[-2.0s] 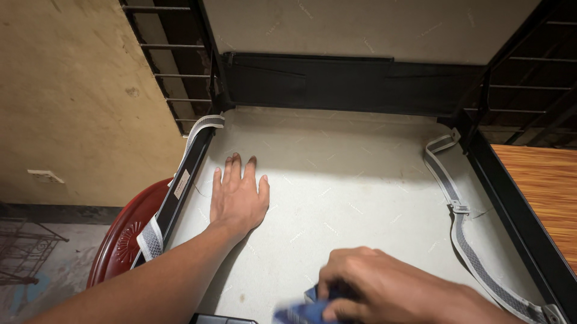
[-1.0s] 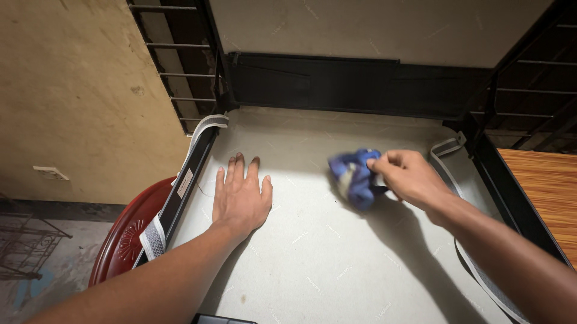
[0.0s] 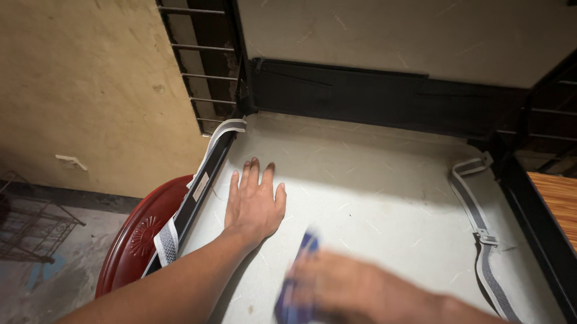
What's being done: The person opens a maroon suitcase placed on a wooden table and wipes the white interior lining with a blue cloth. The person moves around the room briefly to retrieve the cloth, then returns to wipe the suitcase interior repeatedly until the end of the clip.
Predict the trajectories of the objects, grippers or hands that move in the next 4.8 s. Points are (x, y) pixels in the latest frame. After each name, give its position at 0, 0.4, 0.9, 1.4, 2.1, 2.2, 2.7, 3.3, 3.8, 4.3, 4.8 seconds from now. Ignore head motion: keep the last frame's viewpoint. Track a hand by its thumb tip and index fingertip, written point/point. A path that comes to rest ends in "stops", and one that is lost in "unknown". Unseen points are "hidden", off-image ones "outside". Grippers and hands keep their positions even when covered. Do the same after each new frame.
blue striped cloth: (298, 283) (295, 267) (304, 180) (251, 260) (297, 289) (302, 305) (340, 190) (345, 298) (364, 205) (364, 199) (417, 192)
left hand: (280, 187)/(267, 163) (281, 188)/(268, 164) (266, 183)/(271, 162) (263, 190)/(269, 166) (303, 230)/(271, 173) (303, 229)/(271, 174) (304, 229)/(272, 173) (305, 231)/(272, 175) (338, 247)/(307, 183) (342, 236)/(308, 180) (337, 214)/(312, 172)
right hand: (322, 311)/(300, 296) (312, 300)/(284, 278) (310, 203)/(294, 188) (272, 285)/(250, 265) (325, 310)/(299, 303) outside (351, 207)/(338, 195) (372, 314)/(352, 308) (381, 230)/(366, 213) (379, 219)/(366, 205) (420, 209)/(416, 203)

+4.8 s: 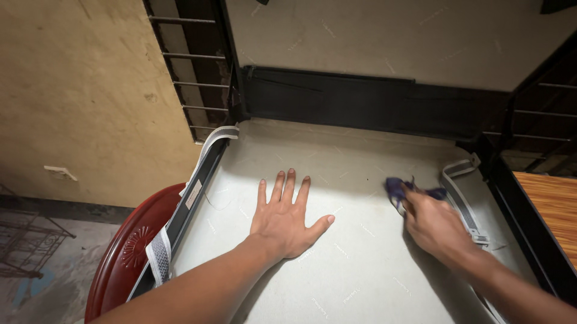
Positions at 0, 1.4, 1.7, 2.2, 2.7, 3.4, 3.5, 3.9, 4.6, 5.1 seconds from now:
blue striped cloth: (408, 193) (397, 171) (343, 197) (304, 242) (300, 188) (337, 179) (372, 177) (411, 178) (296, 183) (379, 202)
left hand: (331, 218)/(305, 178) (333, 216)/(314, 181) (337, 219)/(307, 178) (312, 185)/(292, 181) (286, 185)/(287, 185) (297, 196)/(291, 177) (299, 199)/(290, 178) (304, 200)/(283, 172) (306, 224)/(283, 170) (317, 256)/(299, 187)
right hand: (411, 209)/(407, 203) (412, 179)/(412, 171) (354, 212)/(350, 194) (316, 251)/(307, 241) (315, 188)/(312, 173) (341, 193)/(337, 184) (378, 190)/(373, 177) (410, 185)/(422, 167) (299, 188)/(297, 186) (385, 183)/(376, 163)

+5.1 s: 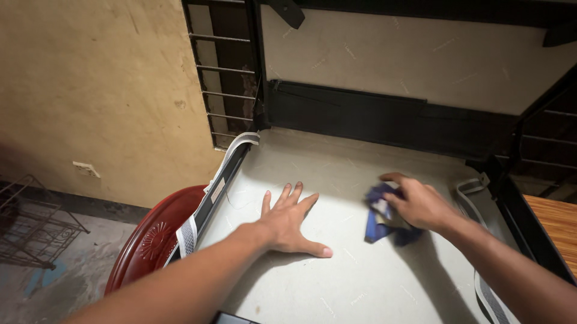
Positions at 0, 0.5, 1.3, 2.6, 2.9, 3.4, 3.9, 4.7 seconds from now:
blue striped cloth: (386, 214) (377, 216) (414, 198) (391, 189) (419, 191) (299, 191) (336, 188) (314, 176)
left hand: (327, 259)/(312, 196) (298, 219)/(285, 187) (296, 216)/(285, 186) (293, 218)/(276, 184) (293, 216)/(277, 184) (283, 209)/(271, 181) (282, 200)/(276, 181) (331, 196)/(325, 173)
right hand: (393, 197)/(385, 178) (375, 214)/(390, 196) (420, 208)/(418, 198) (402, 185)/(401, 186) (427, 194)/(424, 190) (310, 193)/(298, 186) (341, 182)/(337, 176) (350, 188)/(348, 180)

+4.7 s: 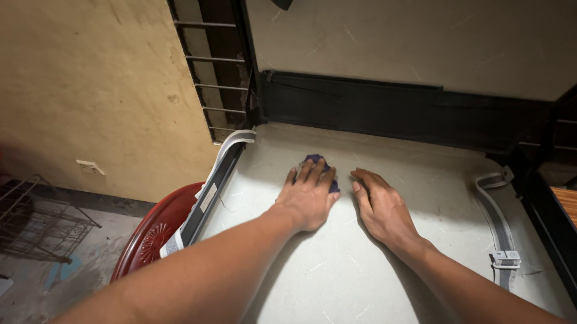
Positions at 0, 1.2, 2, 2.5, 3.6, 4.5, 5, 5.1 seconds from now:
blue striped cloth: (318, 170) (249, 179) (336, 257) (336, 257) outside (263, 249) (259, 211) (271, 200)
left hand: (337, 193)/(331, 166) (265, 205)/(261, 181) (297, 252)/(280, 220) (280, 284)/(236, 232) (260, 243)/(244, 222) (263, 230)/(258, 210) (247, 243)/(235, 233) (244, 241)/(233, 227)
right hand: (358, 184)/(356, 174) (358, 182)/(357, 173) (351, 185)/(347, 178) (345, 241)/(328, 210) outside outside (268, 217)/(255, 205) (276, 201)/(266, 190)

